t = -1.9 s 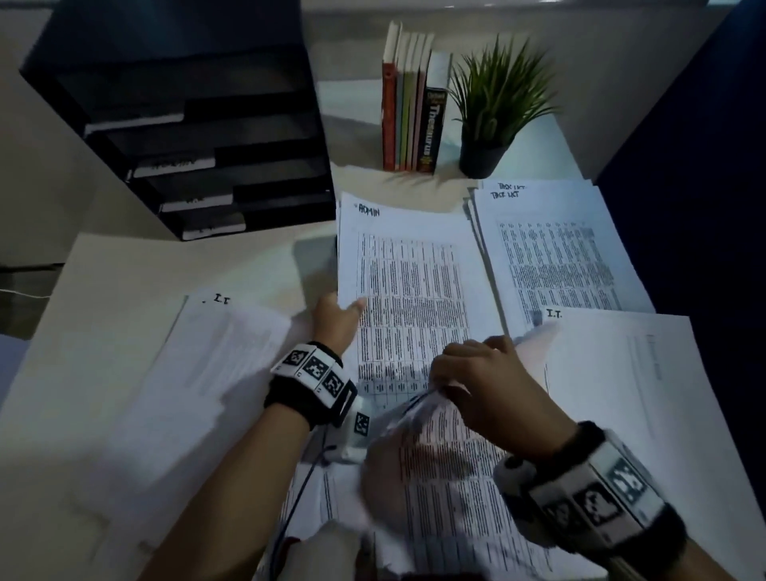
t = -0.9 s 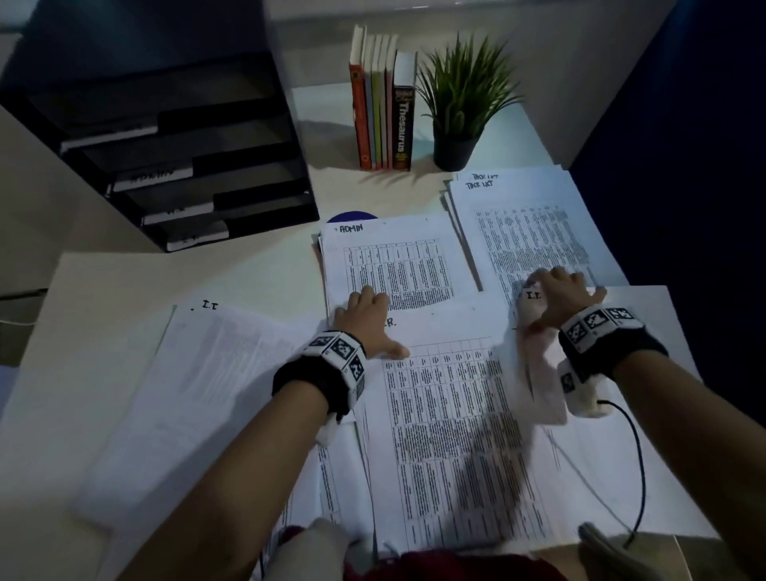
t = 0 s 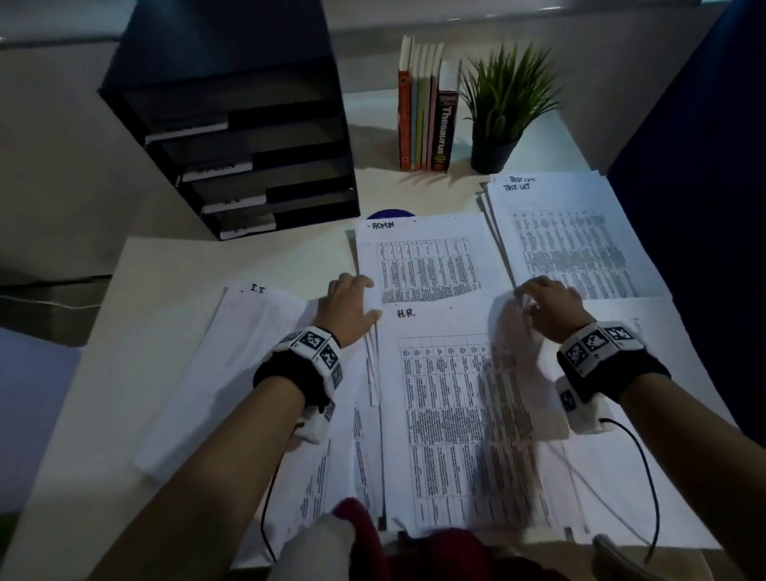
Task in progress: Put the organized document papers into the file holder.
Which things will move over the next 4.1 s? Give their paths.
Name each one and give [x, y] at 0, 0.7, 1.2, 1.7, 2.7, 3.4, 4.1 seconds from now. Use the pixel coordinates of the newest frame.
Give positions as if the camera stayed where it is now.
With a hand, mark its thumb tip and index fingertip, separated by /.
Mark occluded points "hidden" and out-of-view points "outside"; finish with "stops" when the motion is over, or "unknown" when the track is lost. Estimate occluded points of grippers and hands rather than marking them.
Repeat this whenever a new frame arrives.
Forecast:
paper stack labeled I.T.: [622, 425] [583, 400] stops
pinkish sheet labeled I.T.: [227, 377] [257, 419] [251, 407] [132, 297] [237, 385] [255, 428] [225, 458]
left hand: [376, 308]/[366, 281] [245, 376]/[188, 381] [224, 373]/[219, 362] [113, 299]/[112, 286] [211, 319]/[208, 345] [201, 350]/[220, 363] [200, 331]/[208, 306]
right hand: [526, 308]/[512, 290] [315, 428]/[327, 365] [315, 407]/[340, 350] [244, 332]/[265, 313] [328, 323]/[333, 323] [344, 353]/[343, 333] [341, 380]/[323, 379]

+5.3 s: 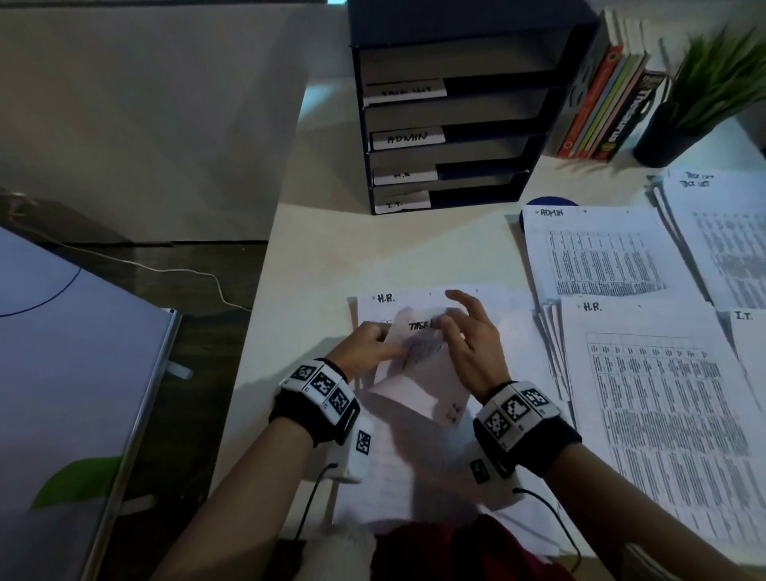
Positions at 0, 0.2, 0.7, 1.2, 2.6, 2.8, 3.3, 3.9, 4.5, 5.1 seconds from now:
pinkish sheet labeled I.T.: [421, 449] [423, 444] [420, 432] [417, 436] [421, 437] [419, 435] [421, 439] [424, 435] [452, 439] [452, 439]
printed table sheets labeled H.R.: hidden [409, 319] [406, 318] [399, 322] [402, 330] [402, 331] [403, 334] [406, 328] [448, 110] [598, 356]
sheets labeled TASK LIST: [419, 335] [413, 359] [412, 354] [405, 356] hidden hidden hidden hidden hidden hidden
left hand: [400, 351]/[412, 352] [366, 316]/[391, 299] [376, 308]/[392, 282] [373, 309]/[381, 309] [380, 285]/[390, 292] [387, 305]/[389, 284] [387, 320]/[388, 312] [380, 311]/[382, 322] [370, 25]/outside [531, 291]/[528, 294]
right hand: [440, 318]/[429, 324] [437, 338]/[429, 315] [427, 341]/[428, 327] [423, 338]/[410, 315] [414, 298]/[418, 297] [414, 318]/[423, 285] [421, 328]/[413, 286] [431, 329]/[431, 275] [458, 231]/[485, 207] [727, 365]/[706, 357]

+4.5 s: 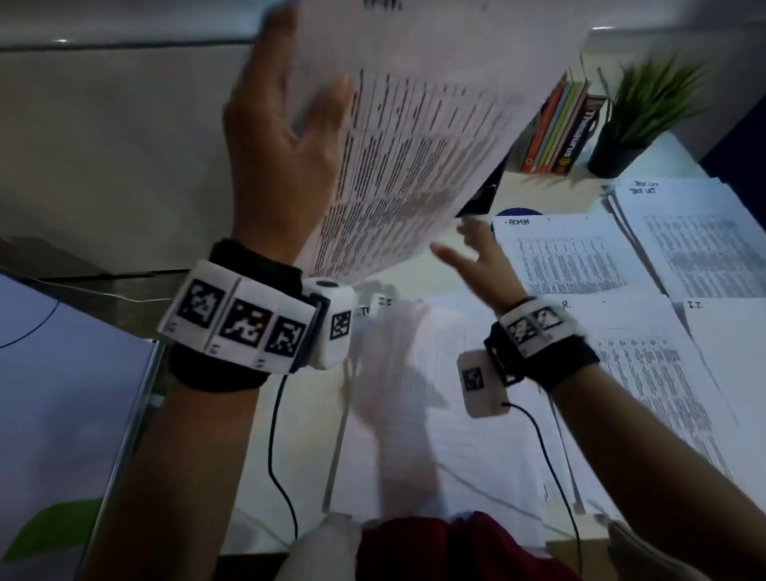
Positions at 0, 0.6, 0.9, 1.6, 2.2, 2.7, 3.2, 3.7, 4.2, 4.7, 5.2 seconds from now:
pinkish sheet labeled I.T.: [437, 413] [437, 413] [437, 413] [443, 406] [421, 381] [537, 279] [609, 366] [681, 342] outside [741, 366] [741, 366]
printed table sheets labeled H.R.: [413, 132] [575, 350] [599, 389] [609, 393] stops
sheets labeled TASK LIST: hidden hidden hidden hidden hidden hidden [575, 290] [606, 450] [606, 450] [627, 399] [614, 403]
left hand: [344, 66]/[288, 6] [504, 292]/[502, 296] [519, 335]/[523, 343] [393, 336]/[357, 318] [390, 294]/[388, 300] [462, 227]/[453, 185] [585, 310]/[584, 283] [668, 290]/[658, 288] [700, 343]/[697, 338] [553, 305]/[529, 276] [560, 312]/[544, 298]
right hand: [433, 240]/[456, 218] [679, 346]/[663, 342] [660, 390]/[681, 365] [461, 383]/[465, 342] [452, 359]/[485, 320] [620, 286]/[623, 259] [689, 363]/[687, 331] outside [753, 394]/outside [643, 377]/[640, 341] [627, 394]/[631, 347]

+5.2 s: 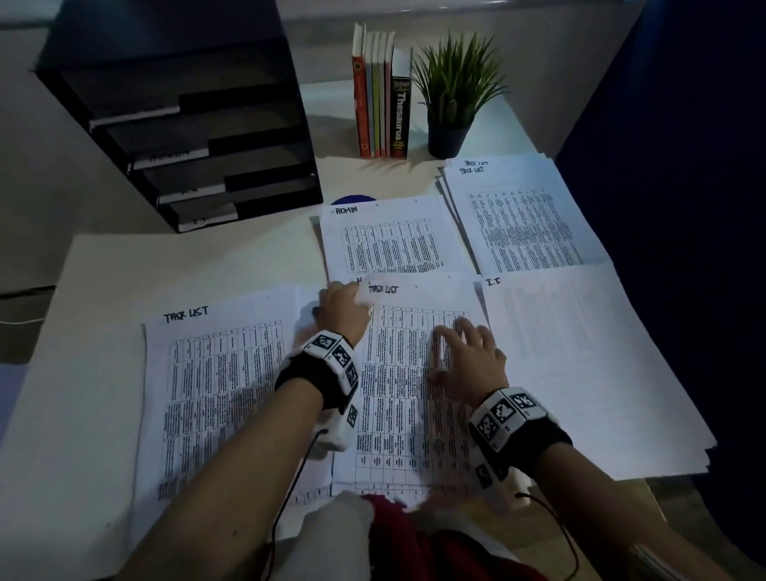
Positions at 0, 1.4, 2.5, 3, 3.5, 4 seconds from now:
sheets labeled TASK LIST: [407, 383] [224, 444] [178, 437] [186, 433] [178, 425] [179, 426]
left hand: [366, 299]/[358, 286] [172, 331]/[178, 304] [166, 355]/[160, 360] [164, 348]/[177, 334] [165, 347]/[168, 327] [170, 351]/[175, 331]
right hand: [429, 372]/[438, 326] [227, 352]/[231, 338] [145, 325]/[180, 337] [172, 319]/[179, 335] [168, 320]/[168, 337] [166, 313]/[170, 333]

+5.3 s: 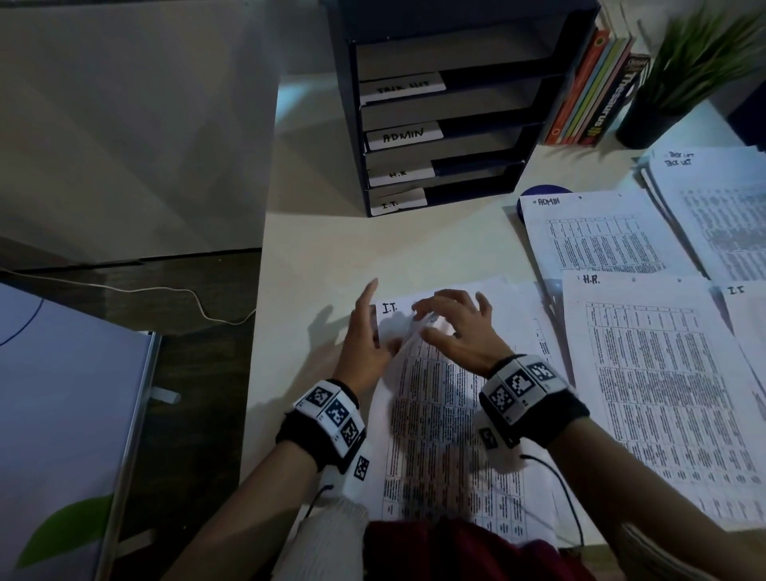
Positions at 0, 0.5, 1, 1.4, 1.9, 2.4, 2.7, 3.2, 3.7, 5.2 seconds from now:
pinkish sheet labeled I.T.: [749, 317] [749, 317] [749, 317] [749, 317] outside outside [762, 333] stops
sheets labeled TASK LIST: [449, 425] [440, 362] [582, 197] [713, 110] [730, 175] [712, 236] [716, 225] stops
white form sheet labeled I.T.: [393, 311] [393, 311] [393, 311] [393, 311] [393, 311] [393, 311] [393, 311] [393, 311] [463, 412] [463, 402]
left hand: [404, 337]/[384, 282] [407, 317]/[403, 308] [588, 197]/[572, 189] [711, 129]/[689, 133] [726, 188]/[732, 184] [707, 245]/[680, 242] [688, 217]/[658, 200] [416, 294]/[404, 278] [383, 321]/[392, 291] [382, 334]/[391, 308]
right hand: [424, 330]/[414, 316] [471, 245]/[470, 229] [711, 243]/[721, 223] [762, 299]/[753, 254] [765, 317]/[748, 287] [760, 342]/outside [751, 310]/outside [515, 358]/[505, 304] [449, 397]/[453, 340] [436, 334]/[424, 337]

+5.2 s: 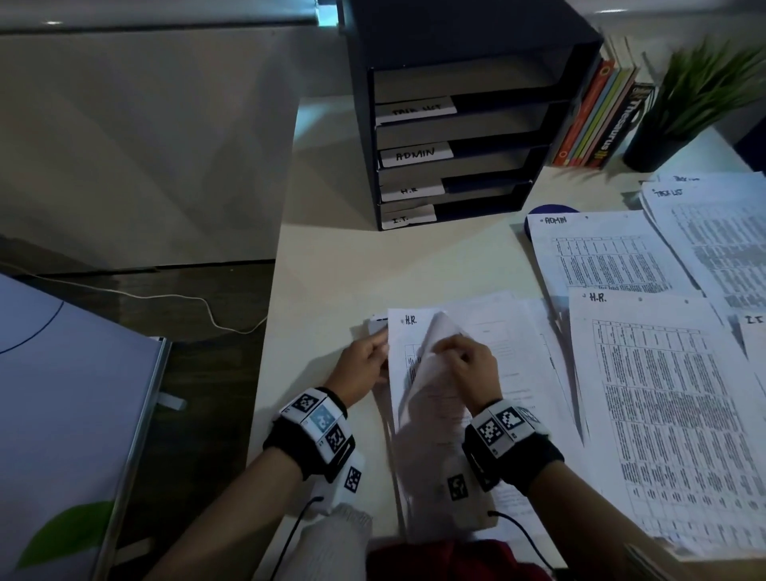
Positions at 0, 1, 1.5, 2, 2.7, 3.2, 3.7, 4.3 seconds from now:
white form sheet labeled I.T.: [467, 413] [477, 408] [480, 400] stops
left hand: [389, 343]/[399, 319] [415, 351]/[418, 329] [417, 358]/[419, 342] [415, 357]/[419, 336] [414, 356]/[418, 338] [416, 359]/[419, 343] [413, 355]/[418, 341] [417, 359]/[427, 342]
right hand: [442, 345]/[430, 348] [415, 324]/[422, 339] [413, 331]/[429, 343] [416, 336]/[425, 343] [413, 341]/[424, 342] [413, 339]/[424, 343] [414, 339]/[423, 344] [434, 313]/[448, 349]

